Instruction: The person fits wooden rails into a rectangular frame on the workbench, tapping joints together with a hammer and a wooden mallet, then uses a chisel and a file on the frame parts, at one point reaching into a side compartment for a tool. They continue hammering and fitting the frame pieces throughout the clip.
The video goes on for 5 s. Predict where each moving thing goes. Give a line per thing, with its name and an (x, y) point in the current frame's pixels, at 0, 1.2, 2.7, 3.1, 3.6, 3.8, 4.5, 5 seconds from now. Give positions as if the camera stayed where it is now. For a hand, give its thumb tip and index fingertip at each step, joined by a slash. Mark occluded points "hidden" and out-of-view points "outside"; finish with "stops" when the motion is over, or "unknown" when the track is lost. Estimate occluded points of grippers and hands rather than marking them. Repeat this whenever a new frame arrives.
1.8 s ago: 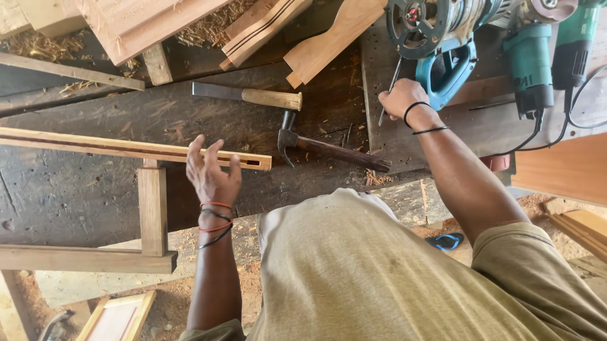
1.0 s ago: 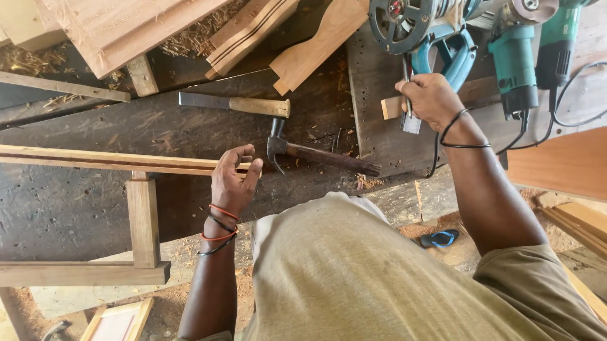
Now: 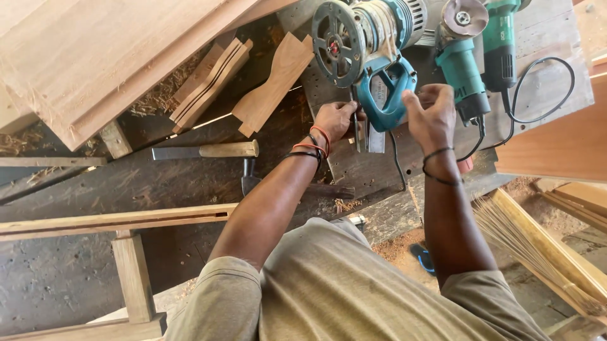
claw hammer with dark wooden handle: (250, 184) (250, 184) (250, 184) (256, 187) (266, 184) (264, 187) (228, 181) (242, 185)
narrow chisel with round frayed wooden handle: (354, 109) (24, 285) outside (72, 317) (113, 264) (107, 282) outside outside
long grooved wooden rail with mortise: (104, 223) (104, 223) (59, 262) (76, 247) (76, 247) (76, 247) (69, 253) (40, 235)
electric router with blue handle: (368, 52) (360, 50) (196, 167) stops
left hand: (356, 102)/(362, 111) (61, 277)/(38, 271) outside (70, 310)/(84, 299) (115, 249)/(124, 252) (108, 265)/(114, 269) outside outside
right hand: (400, 97)/(410, 99) (404, 65)/(389, 77) (222, 229)/(229, 215) (274, 202)/(278, 177) (286, 196)/(292, 178) (282, 202)/(284, 178) (218, 226)/(210, 213) (213, 212)/(199, 194)

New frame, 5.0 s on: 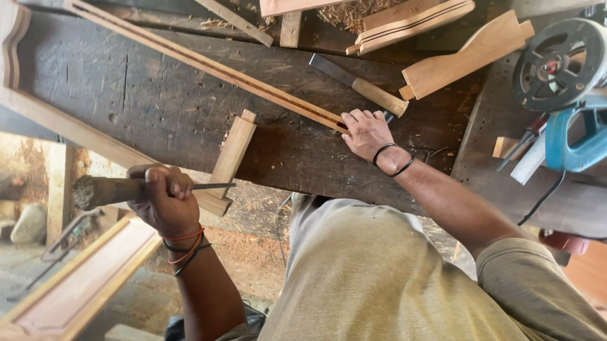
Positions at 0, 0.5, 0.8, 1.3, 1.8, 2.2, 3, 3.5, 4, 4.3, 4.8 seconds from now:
claw hammer with dark wooden handle: (386, 129) (391, 140) (386, 163) (372, 192) (373, 191) (372, 190) (372, 189) (379, 185) (385, 111) (363, 91) (360, 80)
narrow chisel with round frayed wooden handle: (147, 189) (219, 42) (302, 8) (372, 51) (372, 67) (363, 69) (362, 72) (360, 73) (342, 54) (341, 60) (340, 69)
long grooved wooden rail with mortise: (213, 68) (214, 55) stops
left hand: (154, 169)/(157, 175) (219, 34)/(238, 44) (322, 2)/(315, 14) (380, 73)/(376, 76) (382, 92)/(372, 87) (376, 94)/(353, 90) (374, 98)/(351, 93) (374, 97)/(351, 91) (365, 89)/(363, 84) (339, 87)/(353, 83) (344, 94)/(347, 94)
right hand: (345, 137)/(345, 114) (400, 160)/(413, 140) (389, 189)/(403, 186) (355, 219)/(367, 225) (356, 214)/(367, 220) (355, 213)/(368, 221) (356, 212)/(367, 220) (361, 213)/(370, 216) (380, 159)/(407, 160) (361, 149)/(389, 145) (362, 142)/(392, 137)

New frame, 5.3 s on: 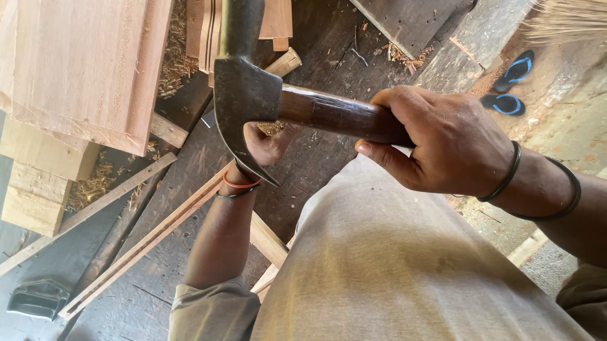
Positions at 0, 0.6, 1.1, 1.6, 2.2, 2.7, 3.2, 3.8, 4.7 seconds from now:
claw hammer with dark wooden handle: (303, 107) (305, 110) (314, 109) (309, 117) (305, 133) (301, 131) (362, 97) (362, 99) (359, 104)
narrow chisel with round frayed wooden handle: (269, 127) hidden hidden hidden hidden hidden (275, 117) stops
left hand: (299, 120)/(298, 111) (300, 116)/(302, 107) (300, 117)/(299, 108) (299, 120)/(296, 120) (300, 124)/(295, 121) (294, 127)/(287, 116) (319, 119)/(318, 108) (317, 121)/(314, 114) (321, 121)/(318, 110)
right hand: (360, 153)/(377, 115) (362, 155)/(377, 116) (367, 154)/(386, 117) (363, 161)/(382, 125) (360, 173)/(380, 136) (353, 169)/(373, 139) (393, 154)/(415, 111) (392, 154)/(412, 116) (390, 159)/(410, 122)

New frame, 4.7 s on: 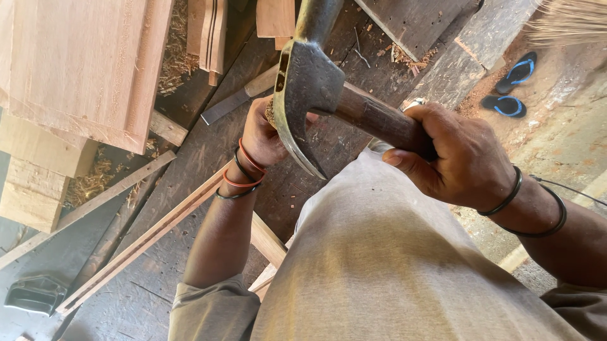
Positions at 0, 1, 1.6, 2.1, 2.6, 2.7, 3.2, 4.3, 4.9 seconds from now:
claw hammer with dark wooden handle: (353, 104) (351, 110) (350, 110) (347, 112) (333, 125) (336, 123) (332, 125) (316, 137) (307, 143)
left hand: (316, 121)/(313, 110) (317, 126)/(317, 114) (317, 128)/(316, 113) (314, 127)/(313, 112) (310, 127)/(307, 113) (311, 129)/(305, 109) (304, 127)/(300, 100) (303, 133)/(298, 124) (289, 147)/(289, 119)
right hand: (385, 160)/(405, 122) (387, 165)/(407, 123) (387, 164)/(407, 126) (385, 166)/(406, 127) (379, 171)/(397, 135) (380, 171)/(399, 131) (376, 171)/(395, 134) (364, 176)/(386, 145) (360, 180)/(381, 147)

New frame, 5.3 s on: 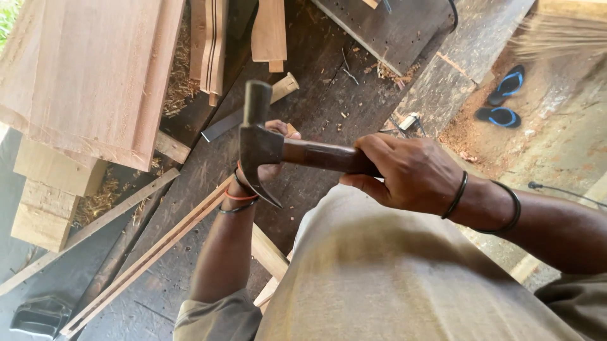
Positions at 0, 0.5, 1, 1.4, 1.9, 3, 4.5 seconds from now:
claw hammer with dark wooden handle: (300, 152) (301, 153) (312, 140) (381, 149) (374, 159) (372, 148) (329, 151)
narrow chisel with round frayed wooden handle: hidden hidden hidden (320, 106) (265, 110) (292, 139) hidden
left hand: (290, 156)/(288, 133) (283, 165)/(285, 128) (297, 146)/(291, 132) (341, 113)/(337, 110) (300, 116)/(283, 124) (316, 141)/(298, 150) (295, 164)/(294, 146)
right hand: (347, 183)/(368, 159) (347, 183)/(364, 156) (350, 173)/(369, 157) (385, 150)/(385, 167) (377, 165)/(377, 179) (376, 157)/(377, 173) (360, 177)/(372, 144)

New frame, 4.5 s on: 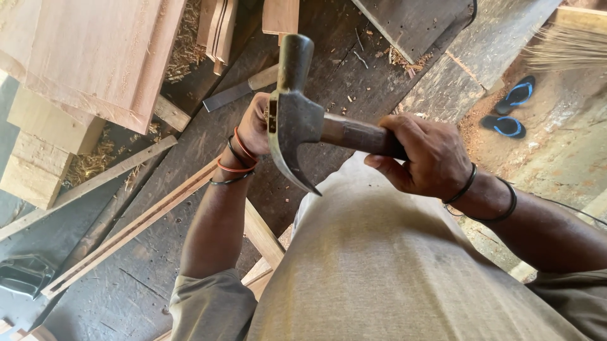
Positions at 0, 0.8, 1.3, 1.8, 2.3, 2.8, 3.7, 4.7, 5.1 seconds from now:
claw hammer with dark wooden handle: (337, 130) (320, 124) (312, 123) (378, 100) (365, 119) (364, 124) (366, 120) (343, 59) (331, 48)
narrow chisel with round frayed wooden handle: hidden hidden hidden (251, 138) (201, 173) (196, 190) (243, 131) (239, 119) (235, 117)
left hand: (299, 141)/(300, 123) (296, 126)/(291, 123) (294, 127)/(290, 115) (281, 127)/(274, 135) (198, 169)/(205, 177) (211, 182)/(215, 193) (270, 125)/(257, 141) (266, 119)/(254, 135) (264, 118)/(254, 133)
right hand: (366, 160)/(382, 127) (356, 159)/(374, 135) (351, 154)/(372, 136) (386, 146)/(402, 126) (380, 138)/(392, 126) (378, 143)/(391, 130) (383, 137)/(397, 129) (365, 91)/(375, 74) (353, 83)/(364, 63)

